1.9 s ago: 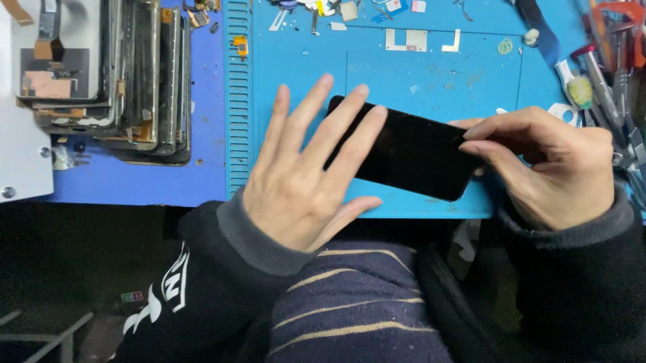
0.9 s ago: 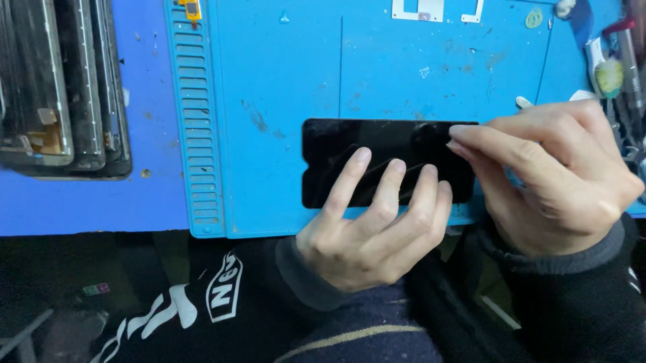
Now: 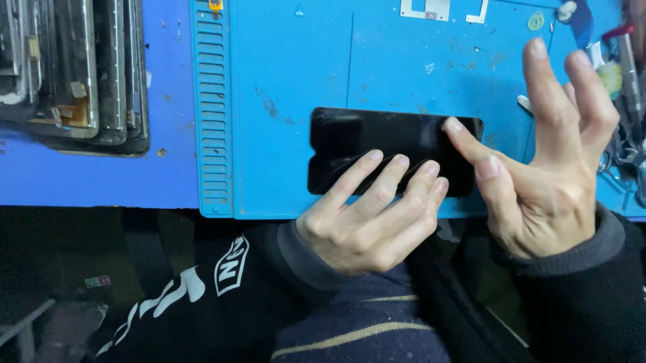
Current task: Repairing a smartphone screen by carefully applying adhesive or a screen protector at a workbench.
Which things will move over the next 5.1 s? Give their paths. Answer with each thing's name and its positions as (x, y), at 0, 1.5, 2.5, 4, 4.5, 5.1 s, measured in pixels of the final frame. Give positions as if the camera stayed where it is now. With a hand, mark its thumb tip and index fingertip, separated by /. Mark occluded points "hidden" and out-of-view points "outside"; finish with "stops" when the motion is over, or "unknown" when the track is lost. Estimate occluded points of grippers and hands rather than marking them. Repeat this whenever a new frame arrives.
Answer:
left hand: (431, 199)/(426, 183) (421, 204)/(429, 185) (420, 206)/(439, 182) (416, 206)/(422, 182) (412, 209)/(419, 180) (409, 212)/(413, 187)
right hand: (482, 153)/(452, 130) (470, 143)/(435, 124) (450, 140)/(416, 117) (459, 125)/(443, 112) (433, 151)/(406, 122) (432, 138)/(403, 116)

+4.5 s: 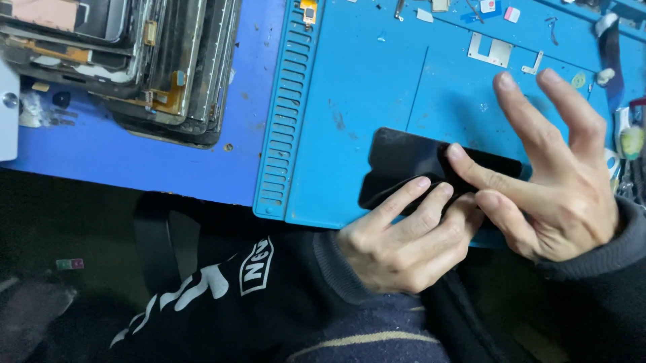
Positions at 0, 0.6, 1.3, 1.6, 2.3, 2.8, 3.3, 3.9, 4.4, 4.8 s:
black smartphone screen panel: (440, 182) (438, 182) (435, 177) (433, 176) (432, 176) (433, 175) (432, 177) (440, 182) (464, 186) (471, 182)
left hand: (453, 235)/(461, 209) (451, 237)/(455, 215) (451, 236)/(452, 217) (451, 234)/(448, 218) (444, 233)/(457, 207) (449, 229)/(453, 211) (448, 235)/(455, 211) (403, 240)/(425, 212) (417, 233)/(414, 202) (453, 241)/(466, 214)
right hand: (479, 184)/(457, 155) (483, 173)/(455, 149) (465, 170)/(436, 143) (463, 165)/(435, 138) (470, 169)/(441, 146) (430, 154)/(400, 119) (456, 168)/(423, 142) (454, 148)/(433, 135) (478, 151)/(467, 136) (478, 184)/(449, 150)

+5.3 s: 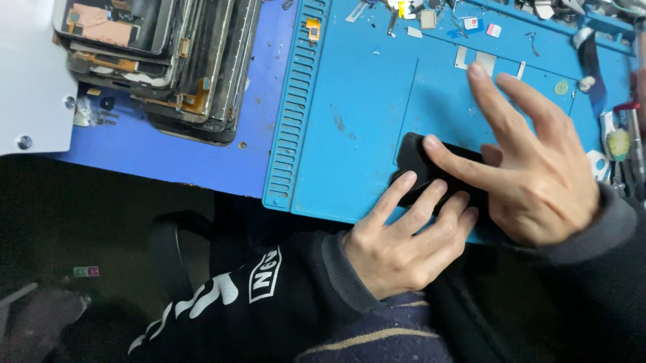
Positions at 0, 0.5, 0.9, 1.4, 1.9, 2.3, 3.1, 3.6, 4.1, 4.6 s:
black smartphone screen panel: (465, 185) (467, 183) (464, 181) (463, 179) (460, 172) (475, 169) (487, 162) (486, 172) (483, 193) (477, 188)
left hand: (453, 238)/(469, 208) (452, 238)/(470, 209) (448, 235)/(465, 206) (447, 234)/(465, 202) (446, 231)/(455, 210) (452, 233)/(471, 206) (465, 228)/(475, 208) (450, 235)/(467, 211) (446, 246)/(452, 225) (446, 248)/(446, 233)
right hand: (498, 156)/(431, 141) (522, 161)/(444, 150) (496, 145)/(425, 139) (478, 145)/(414, 135) (468, 136)/(404, 123) (478, 177)/(428, 124) (472, 147)/(441, 97) (479, 161)/(438, 119) (478, 188)/(423, 157) (476, 175)/(413, 142)

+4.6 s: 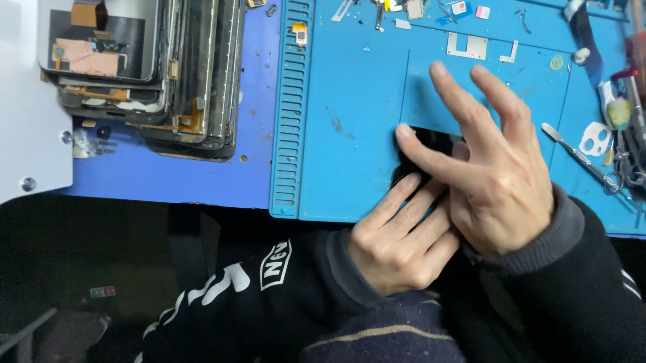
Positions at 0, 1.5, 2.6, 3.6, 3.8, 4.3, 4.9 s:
black smartphone screen panel: (468, 174) (475, 184) (467, 203) (465, 205) (464, 205) (491, 207) (508, 204)
left hand: (445, 236)/(443, 222) (439, 264)/(461, 254) (364, 201)/(385, 183) (367, 200)/(382, 180) (366, 199)/(382, 180) (369, 197)/(384, 180) (402, 236)/(402, 192)
right hand: (467, 161)/(401, 135) (554, 188)/(559, 180) (463, 219)/(422, 206) (429, 234)/(407, 203) (414, 230)/(395, 199) (436, 239)/(417, 210) (469, 223)/(440, 201)

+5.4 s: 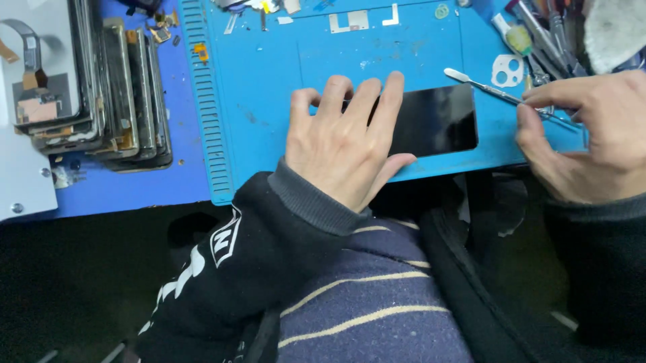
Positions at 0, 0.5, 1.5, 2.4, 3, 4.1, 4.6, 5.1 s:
black smartphone screen panel: (409, 123) (430, 116) (361, 49) (361, 123) (365, 115) (347, 124) stops
left hand: (407, 155)/(398, 76) (415, 158)/(389, 83) (319, 62)/(314, 67) (296, 138)/(309, 108) (374, 163)/(357, 76) (362, 171)/(346, 98) stops
right hand: (526, 118)/(532, 104) (532, 110)/(546, 94) (411, 124)/(404, 112) (434, 98)/(428, 80) (467, 112)/(470, 97) (431, 132)/(406, 109) (424, 129)/(400, 108) (435, 130)/(408, 107)

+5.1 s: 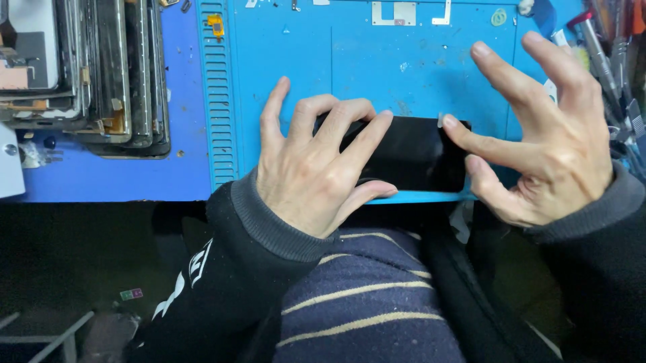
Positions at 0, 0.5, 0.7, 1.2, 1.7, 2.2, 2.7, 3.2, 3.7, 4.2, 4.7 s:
black smartphone screen panel: (393, 152) (394, 151) (386, 152) (374, 151) (363, 155) (367, 157) (363, 156) (367, 162) (359, 160) (349, 160) (341, 166)
left hand: (390, 193)/(389, 114) (397, 202)/(386, 83) (378, 198)/(365, 93) (366, 197)/(349, 83) (357, 198)/(336, 87) (357, 195)/(341, 97) (355, 192)/(340, 101) (356, 196)/(339, 104) (355, 201)/(328, 84) (349, 202)/(308, 82) (342, 204)/(296, 84)
right hand: (474, 159)/(448, 128) (497, 132)/(484, 114) (493, 135)/(493, 120) (471, 114)/(475, 109) (427, 139)/(400, 127) (423, 158)/(397, 124) (373, 171)/(368, 115) (408, 162)/(391, 124) (378, 167)/(364, 124) (384, 165)/(364, 126) (387, 125)/(375, 112)

